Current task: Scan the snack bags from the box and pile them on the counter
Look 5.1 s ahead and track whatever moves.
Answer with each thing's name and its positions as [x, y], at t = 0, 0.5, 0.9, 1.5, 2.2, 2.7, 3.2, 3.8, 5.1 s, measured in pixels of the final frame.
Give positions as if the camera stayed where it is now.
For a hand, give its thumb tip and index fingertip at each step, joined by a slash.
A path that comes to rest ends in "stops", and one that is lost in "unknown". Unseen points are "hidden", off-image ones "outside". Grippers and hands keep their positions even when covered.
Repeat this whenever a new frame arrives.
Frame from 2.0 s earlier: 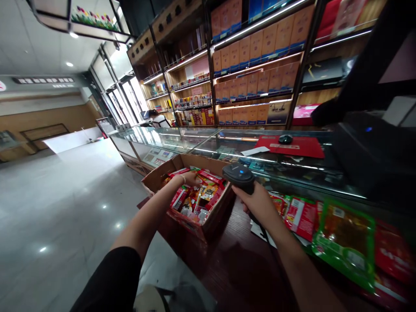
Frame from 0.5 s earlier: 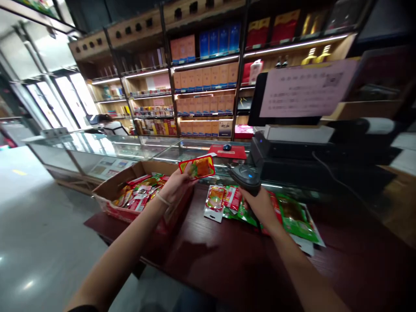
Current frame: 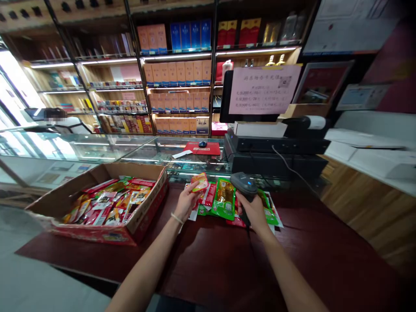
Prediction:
black barcode scanner: [244, 187] [229, 197] [225, 202] [229, 198] [185, 187] [147, 187] [154, 186] [161, 179] [237, 189]
orange snack bag with red border: [200, 182] [196, 189] [197, 189] [195, 192] [177, 194] [177, 194] [177, 194] [177, 194] hidden
small red and clear snack packet: hidden hidden hidden hidden hidden hidden [109, 201] [105, 186] [191, 186]
left hand: [199, 193]/[198, 183] [197, 197]/[188, 183] [200, 199]/[193, 184] [196, 199]/[196, 194] [140, 179]/[145, 171] [99, 198]/[102, 189] [108, 211]/[110, 202] [99, 181]/[94, 181] [190, 186]/[189, 179]
right hand: [236, 192]/[240, 200] [224, 206]/[228, 200] [221, 211]/[225, 210] [224, 207]/[228, 202] [178, 198]/[186, 204] [140, 197]/[148, 198] [146, 194]/[154, 197] [154, 188]/[160, 187] [229, 193]/[234, 196]

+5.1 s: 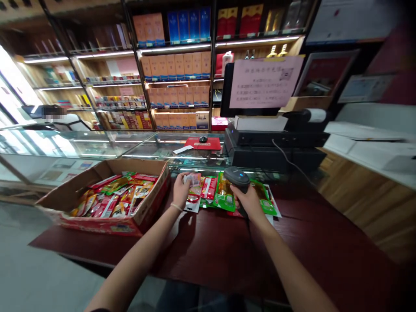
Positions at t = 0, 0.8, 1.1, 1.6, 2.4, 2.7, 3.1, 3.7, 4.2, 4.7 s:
black barcode scanner: [238, 182] [240, 184] [211, 172] [164, 169] [175, 166] [173, 165] [195, 164] [242, 173] [229, 187] [221, 194]
long red snack packet: [145, 179] [145, 179] [145, 179] [145, 179] [151, 179] [142, 180] [143, 163] [194, 176] [196, 181] [194, 182]
left hand: [191, 180]/[191, 174] [204, 176]/[204, 170] [177, 162]/[178, 158] [122, 166]/[122, 163] [145, 185]/[144, 180] [132, 187]/[132, 186] [137, 172]/[138, 169] [189, 173]/[189, 169] [191, 182]/[183, 174] [188, 182]/[181, 175]
right hand: [230, 186]/[235, 189] [233, 188]/[234, 194] [203, 179]/[208, 185] [157, 175]/[164, 179] [168, 171]/[174, 175] [165, 172]/[172, 176] [187, 172]/[193, 178] [233, 179]/[236, 187] [224, 193]/[228, 191] [217, 201]/[220, 197]

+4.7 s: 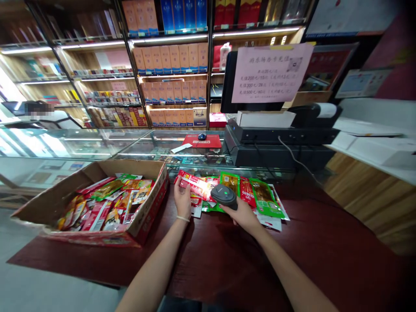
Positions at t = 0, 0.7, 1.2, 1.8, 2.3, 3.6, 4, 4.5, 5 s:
black barcode scanner: [225, 197] [289, 176] [234, 176] [168, 175] [149, 176] [168, 175] [218, 179] [239, 202] [238, 204]
long red snack packet: [195, 184] [242, 180] stops
green snack bag: [112, 186] [112, 186] [112, 186] [112, 186] [115, 181] [96, 171] [148, 174] [189, 185] [189, 186]
left hand: [189, 185]/[180, 177] [245, 179]/[239, 170] [228, 174]/[227, 167] [112, 175]/[112, 169] [113, 189]/[115, 181] [105, 180]/[108, 178] [169, 175]/[165, 170] [200, 191]/[196, 191] [200, 191]/[196, 191]
right hand: [221, 206]/[223, 200] [279, 180]/[281, 184] unknown

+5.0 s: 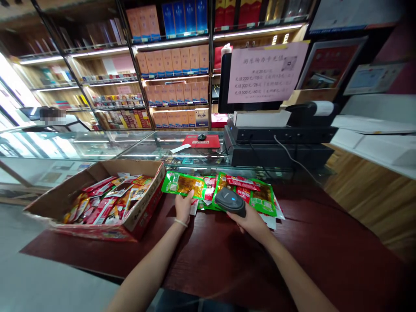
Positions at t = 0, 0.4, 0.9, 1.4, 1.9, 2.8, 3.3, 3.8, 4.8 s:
black barcode scanner: [231, 202] [268, 186] [296, 183] [257, 182] [188, 185] [171, 181] [176, 181] [214, 187] [250, 216]
green snack bag: [184, 185] [215, 174] [252, 192] [246, 189] stops
small yellow snack packet: hidden hidden hidden hidden hidden [139, 184] [134, 166] [180, 170] [209, 187]
left hand: [195, 190]/[191, 190] [212, 180]/[212, 182] [240, 183]/[244, 178] [214, 174]/[219, 169] [124, 181]/[129, 176] [137, 188]/[139, 186] [131, 165]/[131, 166] [175, 171]/[177, 167] [205, 202]/[211, 192]
right hand: [227, 212]/[228, 206] [260, 193]/[264, 200] [288, 187]/[288, 195] [248, 189]/[250, 194] [181, 195]/[188, 197] [166, 191]/[173, 192] [171, 190]/[175, 183] [208, 196]/[213, 184] [246, 225]/[248, 212]

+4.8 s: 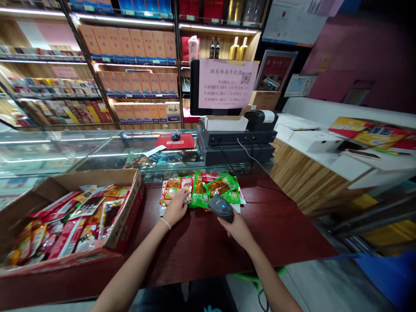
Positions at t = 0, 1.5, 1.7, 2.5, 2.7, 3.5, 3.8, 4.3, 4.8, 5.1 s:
black barcode scanner: [222, 209] [134, 193] [135, 192] [151, 192] [149, 191] [195, 190] [206, 194] [203, 194] [158, 186] [130, 189]
white packet with dark brown snack: hidden [92, 198] [91, 201] [93, 180] [95, 180] [162, 186] [180, 192] [178, 197] [163, 228] [163, 228]
left hand: [184, 203]/[189, 193] [95, 207]/[87, 205] [89, 206]/[82, 204] [103, 188]/[99, 185] [105, 189]/[102, 187] [153, 193]/[154, 181] [176, 195]/[174, 187] [175, 198]/[176, 188] [100, 198]/[104, 190] [64, 212]/[63, 206]
right hand: [219, 217]/[220, 206] [131, 204]/[136, 203] [133, 203]/[138, 202] [149, 202]/[152, 186] [149, 202]/[151, 187] [190, 198]/[194, 193] [202, 200]/[206, 198] [198, 200]/[204, 202] [154, 197]/[161, 199] [126, 200]/[132, 197]

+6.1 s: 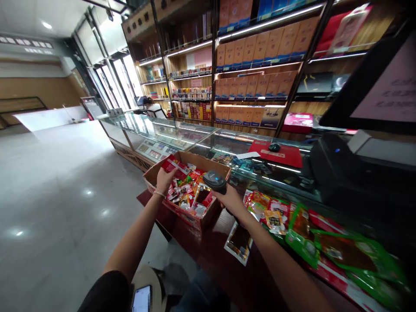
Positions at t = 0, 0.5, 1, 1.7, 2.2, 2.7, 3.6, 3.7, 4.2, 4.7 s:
black barcode scanner: [215, 182] [243, 188] [283, 208] [356, 250] [305, 217] [227, 183] [200, 163] [200, 164] [206, 164] [224, 170]
wide red snack bag: [176, 167] [207, 170] [237, 182] [281, 216] stops
left hand: [179, 170]/[176, 168] [208, 170]/[205, 169] [240, 186]/[235, 181] [265, 218]/[280, 218] [261, 201]/[262, 194] [189, 177]/[189, 175] [180, 173]/[177, 172] stops
right hand: [212, 192]/[214, 188] [239, 198]/[241, 187] [278, 217]/[281, 207] [342, 254]/[345, 257] [294, 225]/[299, 235] [221, 190]/[223, 187] [199, 171]/[199, 169] [199, 171]/[199, 169] [204, 173]/[205, 169] [220, 178]/[222, 174]

